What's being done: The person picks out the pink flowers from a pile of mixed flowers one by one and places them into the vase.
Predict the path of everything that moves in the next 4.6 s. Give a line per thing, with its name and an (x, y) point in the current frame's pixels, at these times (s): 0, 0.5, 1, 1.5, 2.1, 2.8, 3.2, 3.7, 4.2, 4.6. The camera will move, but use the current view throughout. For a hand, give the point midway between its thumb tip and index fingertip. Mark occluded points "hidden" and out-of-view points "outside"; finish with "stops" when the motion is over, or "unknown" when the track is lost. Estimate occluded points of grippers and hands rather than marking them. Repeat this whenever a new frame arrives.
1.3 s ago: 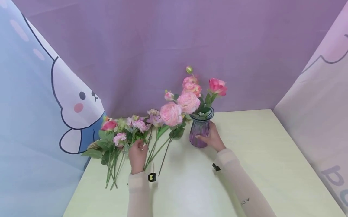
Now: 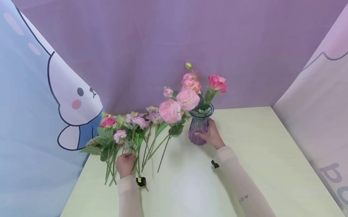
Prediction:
pink peony stem with two blooms and a bud: (130, 132) (130, 133) (125, 132) (121, 124) (127, 113) (151, 102) (172, 100) (203, 96) (221, 91) (226, 78)
left hand: (132, 156) (133, 157) (129, 158) (127, 152) (132, 142) (150, 136) (167, 134) (188, 127) (197, 123) (201, 113)

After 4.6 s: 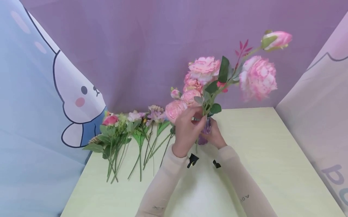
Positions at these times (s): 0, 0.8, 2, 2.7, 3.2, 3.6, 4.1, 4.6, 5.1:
pink peony stem with two blooms and a bud: (229, 80) (255, 50) (253, 78) (241, 92) (241, 93) (244, 95) (244, 95) (235, 91) (230, 90)
left hand: (204, 114) (217, 86) (219, 95) (215, 107) (215, 109) (217, 110) (220, 102) (213, 107) (212, 109)

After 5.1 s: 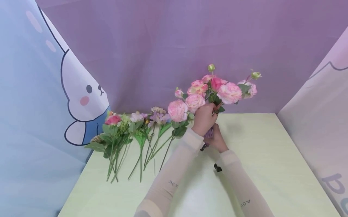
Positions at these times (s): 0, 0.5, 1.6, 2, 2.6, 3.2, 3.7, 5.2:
large pale pink rose: (134, 126) (134, 126) (134, 126) (134, 126) (134, 126) (134, 126) (137, 125) (156, 103)
left hand: (215, 111) (216, 111) (194, 133) (169, 133) (136, 134) (124, 147) (126, 146) (152, 129)

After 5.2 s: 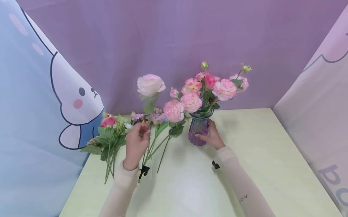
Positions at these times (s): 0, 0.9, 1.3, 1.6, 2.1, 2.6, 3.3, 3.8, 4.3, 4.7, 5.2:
large pale pink rose: (150, 104) (186, 95) (212, 88) (221, 68) (230, 58) (224, 69) (223, 77) (220, 62) (221, 59) (224, 66) (218, 64)
left hand: (148, 129) (178, 124) (197, 118) (205, 104) (211, 92) (208, 95) (209, 100) (206, 91) (208, 88) (209, 92) (206, 92)

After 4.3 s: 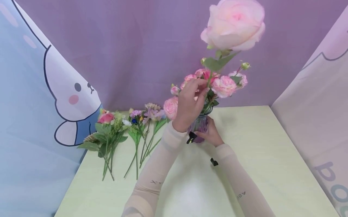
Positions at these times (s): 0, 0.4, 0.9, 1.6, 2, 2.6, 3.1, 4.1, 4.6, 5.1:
large pale pink rose: (222, 56) (224, 62) (217, 60) (212, 61) (206, 75) (225, 96) (218, 98) (216, 99) stops
left hand: (207, 85) (209, 89) (205, 90) (204, 89) (203, 95) (207, 102) (204, 104) (202, 106) (204, 102) (203, 103)

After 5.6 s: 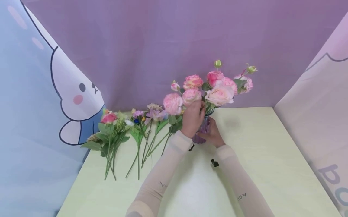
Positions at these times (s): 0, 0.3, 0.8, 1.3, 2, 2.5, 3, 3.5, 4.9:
deep pink rose with leafy stem: (108, 133) (108, 133) (108, 133) (108, 133) (108, 133) (108, 133) (108, 133) (107, 132) (114, 125)
left hand: (204, 106) (202, 104) (203, 105) (196, 113) (156, 122) (137, 130) (123, 138) (108, 147) (116, 142)

